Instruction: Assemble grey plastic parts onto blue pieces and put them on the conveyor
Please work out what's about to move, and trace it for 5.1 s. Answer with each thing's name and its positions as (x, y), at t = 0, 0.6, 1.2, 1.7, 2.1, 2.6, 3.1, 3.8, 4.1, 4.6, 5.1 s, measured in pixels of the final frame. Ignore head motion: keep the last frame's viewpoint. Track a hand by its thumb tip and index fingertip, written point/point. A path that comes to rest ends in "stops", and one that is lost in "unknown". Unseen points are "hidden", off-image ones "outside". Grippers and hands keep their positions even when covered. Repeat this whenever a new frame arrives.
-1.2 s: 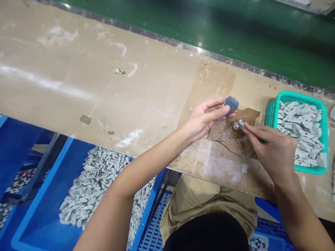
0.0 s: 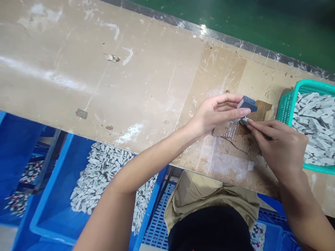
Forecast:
blue plastic piece: (248, 105) (239, 100) (249, 121) (251, 126) (247, 125) (241, 122) (219, 104) (218, 13) (196, 5) stops
small grey plastic part: (244, 121) (245, 118) (265, 123) (257, 124) (250, 123) (242, 119) (217, 95) (218, 18) (200, 8) stops
small grey plastic part: hidden hidden hidden hidden hidden hidden hidden hidden outside (312, 113) (273, 127)
left hand: (253, 112)/(246, 105) (249, 108)/(239, 102) (246, 129)/(246, 120) (249, 132)/(251, 125) (247, 131)/(248, 126) (248, 130)/(243, 122) (231, 111)/(228, 94) (226, 7)/(224, 0) (258, 7)/(249, 0) (271, 25)/(277, 19) (249, 76)/(244, 70)
right hand: (251, 126)/(247, 122) (258, 124)/(250, 118) (275, 129)/(288, 117) (268, 131)/(273, 120) (266, 133)/(268, 121) (263, 131)/(251, 116) outside (294, 96)/(292, 99) outside outside/(326, 133) (285, 130)/(271, 127)

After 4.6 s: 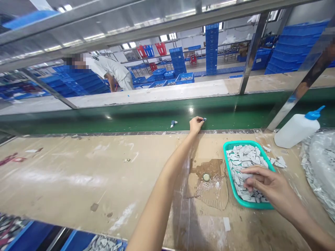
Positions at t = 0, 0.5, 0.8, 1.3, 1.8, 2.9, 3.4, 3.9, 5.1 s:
blue plastic piece: (203, 119) (183, 161) (178, 165) (175, 166) (182, 167) (190, 172) (199, 182) (201, 183) (194, 184)
small grey plastic part: (226, 164) (214, 179) (206, 174) (203, 177) (203, 177) (205, 171) (201, 180) stops
left hand: (204, 122)/(203, 121) (189, 155)/(189, 151) (191, 161)/(190, 156) (187, 163)/(187, 159) (191, 166)/(191, 162) (197, 177)/(197, 171) (199, 188)/(200, 181) (203, 191)/(203, 177) (203, 193)/(202, 175)
right hand: (245, 179)/(240, 174) (219, 179)/(214, 179) (207, 176)/(209, 174) (206, 180)/(206, 177) (207, 181)/(204, 178) (212, 177)/(202, 170) (211, 182)/(196, 178) (212, 184)/(196, 180) (213, 185)/(195, 179)

